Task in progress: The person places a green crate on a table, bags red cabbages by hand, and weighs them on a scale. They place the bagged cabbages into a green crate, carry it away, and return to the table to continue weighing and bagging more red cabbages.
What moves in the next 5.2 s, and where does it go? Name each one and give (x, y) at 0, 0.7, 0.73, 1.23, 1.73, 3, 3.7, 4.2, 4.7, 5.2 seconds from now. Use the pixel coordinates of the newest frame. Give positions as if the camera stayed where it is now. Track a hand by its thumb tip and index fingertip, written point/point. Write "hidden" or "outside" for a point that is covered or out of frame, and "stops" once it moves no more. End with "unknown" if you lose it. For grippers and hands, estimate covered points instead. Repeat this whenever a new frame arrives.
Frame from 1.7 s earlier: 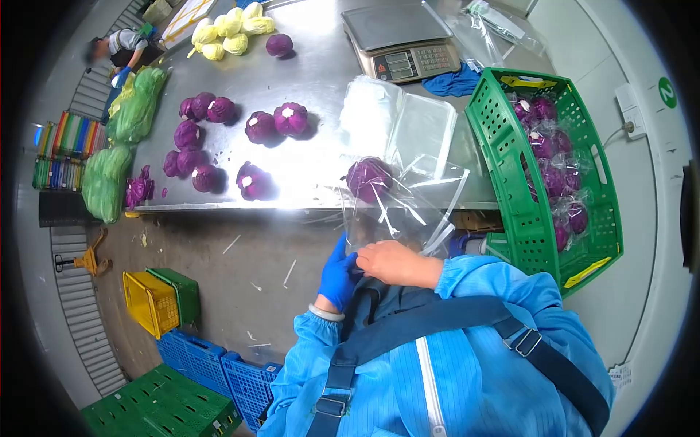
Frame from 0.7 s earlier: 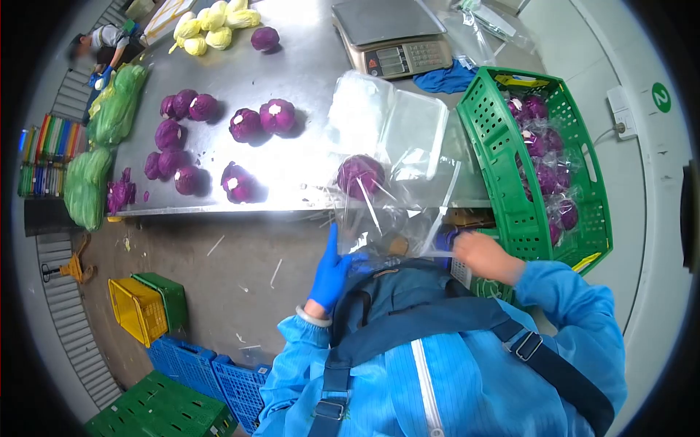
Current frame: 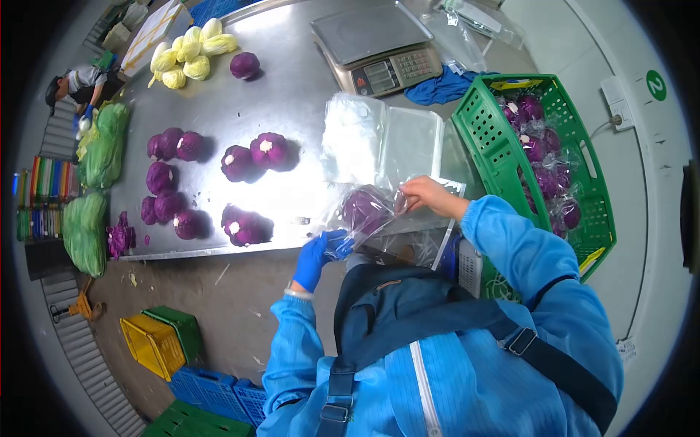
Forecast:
green plastic crate: (534, 173) (534, 173) (534, 173) (534, 173) (534, 173) (531, 186) (539, 301) (411, 430) outside outside
clear plastic bag: (361, 216) (352, 216) (354, 217) (383, 160) (580, 228) hidden hidden hidden hidden hidden
red cabbage: (364, 210) (362, 210) (361, 210) (379, 163) (579, 239) hidden hidden hidden hidden hidden
left hand: (324, 236)/(341, 234) (318, 224)/(319, 198) (327, 225)/(329, 200) (353, 155)/(359, 152) (423, 227)/(431, 211) (491, 75)/(496, 70) (581, 301)/(580, 296) (497, 434)/(496, 424) outside outside
right hand: (402, 192)/(397, 200) (376, 225)/(346, 198) (375, 224)/(346, 196) (415, 142)/(393, 154) (600, 235)/(584, 225) (584, 260)/(584, 266) (544, 371)/(545, 366) outside outside outside

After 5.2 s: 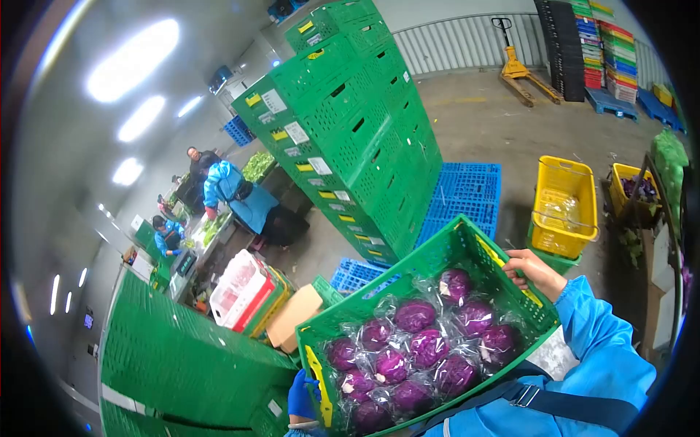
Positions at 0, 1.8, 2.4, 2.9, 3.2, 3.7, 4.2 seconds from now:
green plastic crate: (424, 336) (239, 115) (256, 70) (246, 72) (241, 73) hidden hidden
left hand: (298, 373)/(309, 382) (176, 101)/(183, 105) (173, 91)/(178, 96) unknown
right hand: (506, 270)/(505, 268) outside outside unknown

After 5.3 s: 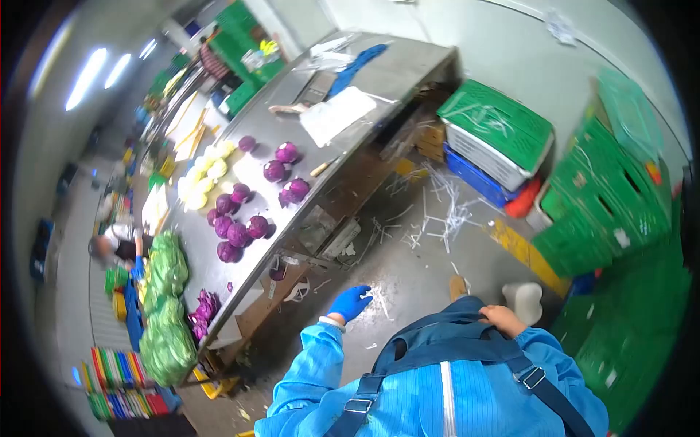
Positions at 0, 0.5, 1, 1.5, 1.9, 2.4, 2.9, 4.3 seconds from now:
red cabbage: (287, 153) (287, 153) (280, 152) (281, 83) (282, 79) (288, 83) (352, 69) (378, 70)
red cabbage: (275, 170) (275, 170) (275, 170) (276, 167) (273, 172) (266, 98) (284, 86) (357, 77)
red cabbage: (294, 191) (294, 191) (294, 191) (294, 191) (294, 191) (294, 191) (294, 191) (274, 113)
left hand: (372, 299)/(369, 289) (353, 280)/(348, 278) (272, 188)/(259, 187) (285, 165)/(265, 172) (267, 172)/(270, 176) (264, 97)/(262, 102) (263, 93)/(252, 97) (277, 110)/(267, 112)
right hand: (479, 322)/(481, 316) (377, 177)/(361, 158) (287, 161)/(276, 147) (285, 91)/(283, 79) (290, 64)/(294, 56) (288, 86)/(283, 81) (349, 65)/(354, 64) (353, 78)/(350, 71)

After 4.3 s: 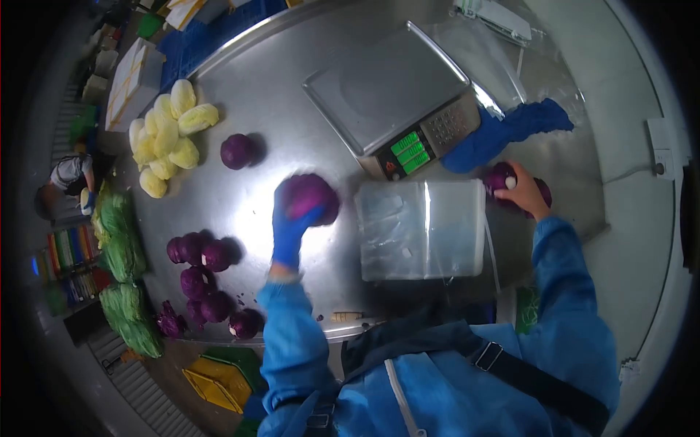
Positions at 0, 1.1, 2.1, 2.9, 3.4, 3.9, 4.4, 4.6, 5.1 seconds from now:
red cabbage: (310, 200) (383, 99) (464, 238) (362, 304) stops
red cabbage: (238, 151) (236, 148) (370, 95) (313, 291) (320, 299) stops
red cabbage: (217, 255) (217, 255) (217, 255) (217, 255) (217, 255) (264, 166) (384, 90) (384, 90) (407, 84)
red cabbage: (245, 323) (245, 323) (245, 323) (245, 323) (241, 323) (244, 328) (241, 291) (246, 274) (345, 114)
left hand: (319, 208)/(293, 178) (237, 138)/(229, 136) (317, 92)/(278, 59) (327, 303)/(295, 286) (245, 321)/(224, 326) (234, 332)/(233, 325) (229, 303)/(224, 284) (231, 286)/(230, 271) (364, 119)/(330, 88)
right hand: (499, 193)/(506, 161) (377, 122)/(389, 76) (488, 253)/(473, 207) (373, 322)/(340, 307) (223, 284)/(201, 261) (252, 199)/(256, 149) (437, 54)/(467, 32) (425, 84)/(447, 48) (413, 92)/(424, 62)

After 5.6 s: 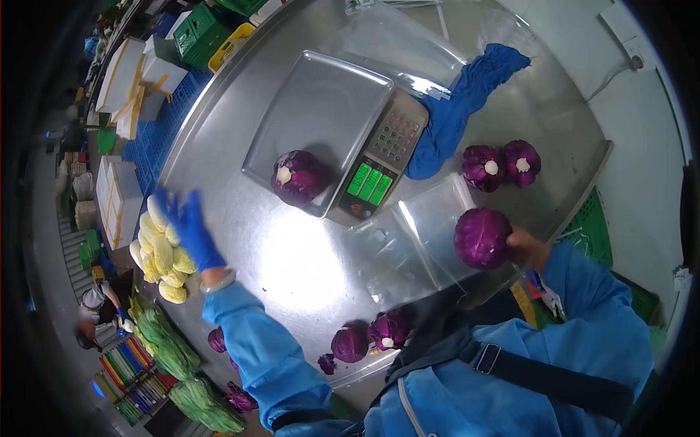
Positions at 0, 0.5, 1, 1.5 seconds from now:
red cabbage: (483, 238) (393, 286) (361, 315) hidden
red cabbage: (299, 177) (291, 241) (321, 327) hidden
left hand: (192, 194)/(166, 189) (307, 258)/(272, 220) (301, 344)/(280, 338) (266, 377)/(264, 386)
right hand: (510, 241)/(473, 221) (405, 311)/(377, 267) (370, 335)/(339, 326) (237, 353)/(213, 339)

